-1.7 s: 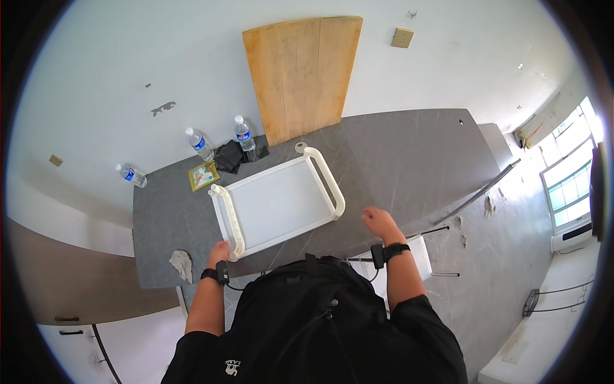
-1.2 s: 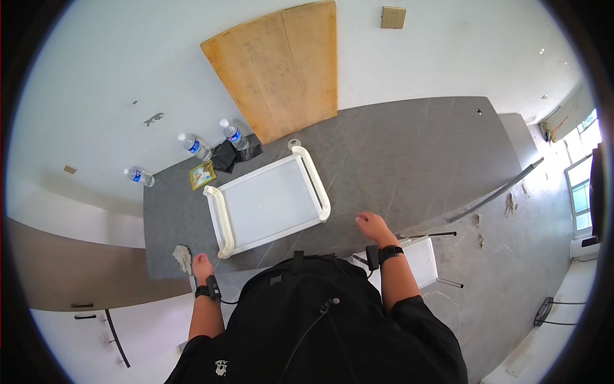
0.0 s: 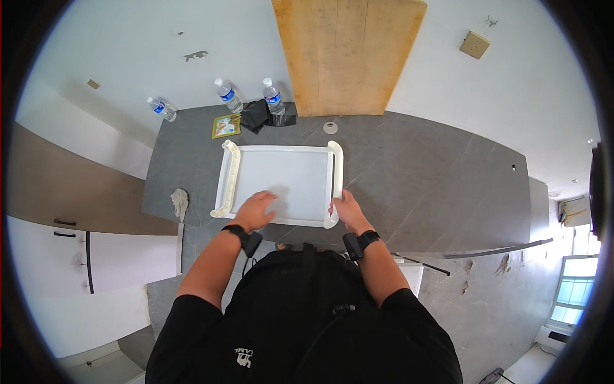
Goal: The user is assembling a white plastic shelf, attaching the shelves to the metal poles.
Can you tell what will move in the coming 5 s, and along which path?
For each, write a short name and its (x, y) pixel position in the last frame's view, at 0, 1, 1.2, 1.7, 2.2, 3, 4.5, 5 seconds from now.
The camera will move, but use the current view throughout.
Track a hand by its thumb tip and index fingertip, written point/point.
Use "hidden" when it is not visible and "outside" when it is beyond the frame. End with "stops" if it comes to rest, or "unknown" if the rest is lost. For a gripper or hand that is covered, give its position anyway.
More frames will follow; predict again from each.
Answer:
white plastic shelf tray: (281, 183) (279, 183) (277, 182) (276, 181) (278, 182) (277, 184) (315, 188) (313, 190)
cream plastic handle: (339, 182) (337, 179) (335, 178) (335, 177) (336, 178) (335, 182) (317, 253) (318, 253)
cream plastic handle: (231, 179) (231, 179) (231, 179) (231, 179) (231, 179) (231, 179) (231, 179) (337, 146)
left hand: (273, 210)/(275, 195) (325, 232)/(335, 208) unknown
right hand: (335, 198)/(335, 192) (331, 201)/(332, 203) (329, 202)/(330, 203) (330, 204)/(332, 203) (331, 202)/(333, 203) (331, 194)/(341, 180) (323, 252)/(323, 247) (359, 155)/(362, 141)

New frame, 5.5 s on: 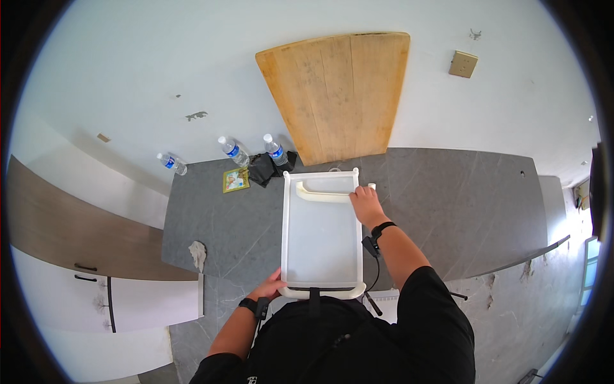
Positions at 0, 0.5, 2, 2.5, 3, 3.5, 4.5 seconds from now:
cream plastic handle: (323, 294) (311, 289) (313, 284) (314, 287) (316, 289) (315, 293) (308, 285)
cream plastic handle: (333, 198) (325, 201) (288, 209) stops
left hand: (288, 283)/(291, 264) (279, 271)/(285, 256) (283, 257)/(292, 257) (297, 251)/(295, 251) (301, 251)/(299, 248) (302, 254)/(299, 251) (304, 248)/(306, 251)
right hand: (356, 200)/(354, 195) (347, 205)/(346, 200) (314, 242)/(318, 236) (300, 291)/(307, 280) (282, 289)/(292, 283) (283, 293)/(294, 288) (363, 270)/(371, 264)

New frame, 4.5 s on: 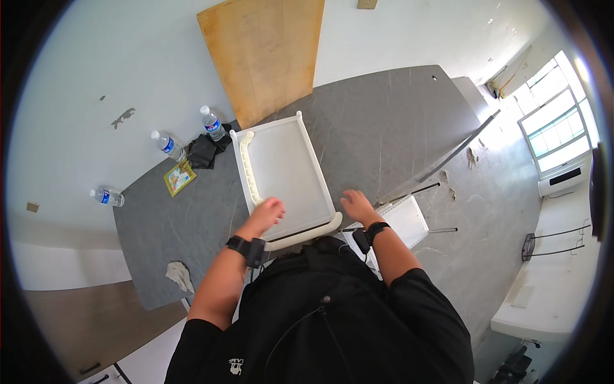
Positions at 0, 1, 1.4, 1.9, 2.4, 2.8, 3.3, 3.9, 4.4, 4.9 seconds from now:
cream plastic handle: (304, 236) (293, 246) (291, 246) (294, 245) (294, 248) (297, 251) stops
left hand: (282, 203)/(284, 206) (334, 230)/(321, 232) (334, 232)/(320, 232) (335, 232)/(323, 234) (336, 238)/(319, 236) (307, 251)/(292, 249) (308, 251)/(291, 252) (286, 258)/(275, 254) stops
right hand: (342, 198)/(345, 192) (306, 185)/(309, 164) (305, 185)/(308, 163) (304, 185)/(308, 163) (305, 185)/(308, 164) (304, 184)/(307, 163) (302, 188)/(304, 167) (290, 217)/(275, 191) unknown

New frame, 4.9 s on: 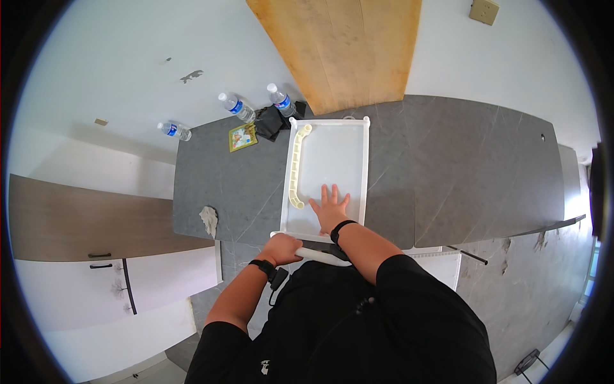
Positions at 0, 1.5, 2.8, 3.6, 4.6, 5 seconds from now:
cream plastic handle: (311, 253) (298, 276) (306, 222) (339, 173) (349, 180) (349, 180)
white shelf rack with metal poles: (439, 268) (439, 268) (439, 268) (439, 268) (439, 268) (420, 277)
left hand: (301, 255)/(294, 248) (305, 281)/(301, 273) (302, 233)/(303, 232) (337, 178)/(330, 165) (300, 237)/(304, 237) (264, 276)/(265, 277)

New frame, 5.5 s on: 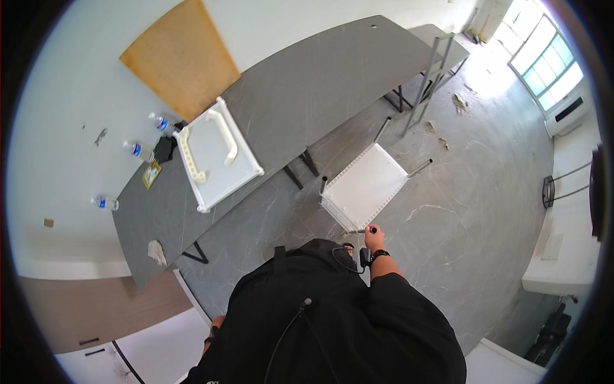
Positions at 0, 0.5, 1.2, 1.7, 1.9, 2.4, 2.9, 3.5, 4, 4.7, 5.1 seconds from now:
white shelf rack with metal poles: (365, 187) (403, 193) (443, 202) (462, 188) (455, 181) (492, 135) (411, 50) (357, 25) (324, 20) outside (328, 3)
left hand: (232, 314)/(229, 314) (254, 264)/(256, 265) (308, 233)/(309, 235) (368, 228)/(359, 206) (386, 225)/(381, 195) (424, 183)/(410, 138) (325, 79)/(322, 57) (270, 33)/(269, 27) (258, 15)/(258, 18) (325, 34)/(312, 28) (327, 39)/(317, 43)
right hand: (365, 223)/(368, 223) (403, 219)/(405, 221) (445, 205)/(445, 216) (482, 203)/(479, 215) (506, 207)/(501, 218) (584, 233)/(569, 235) unknown

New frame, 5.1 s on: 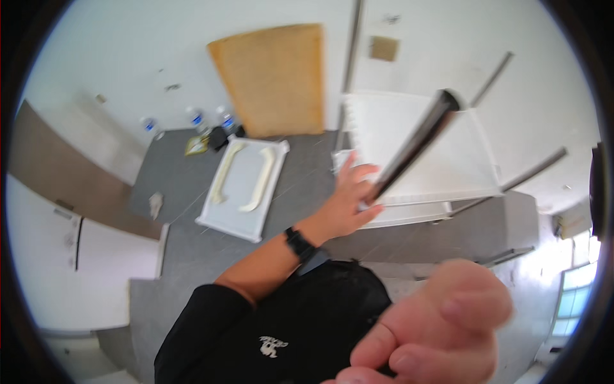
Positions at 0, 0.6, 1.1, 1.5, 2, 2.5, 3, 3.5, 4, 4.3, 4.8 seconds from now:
white shelf rack with metal poles: (420, 154) (427, 160) (435, 151) (433, 149) (432, 150) (428, 148) (433, 147) (431, 148) stops
left hand: (374, 207)/(363, 202) (365, 199)/(366, 187) (376, 185)/(373, 188) (372, 189)/(358, 194) (373, 188)/(358, 193) (361, 184)/(356, 181) (361, 186)/(351, 167) (359, 187)/(355, 173) (358, 189)/(357, 180) (356, 185)/(355, 180) (359, 190)/(356, 169)
right hand: (352, 368)/(322, 371) (379, 139)/(394, 66) (366, 93)/(371, 119) (359, 100)/(370, 127) (388, 123)/(391, 137) (340, 87)/(347, 106) (379, 126)/(366, 135) (334, 158)/(342, 169) (338, 172)/(343, 178) (341, 181)/(336, 179) (335, 156)/(347, 171)

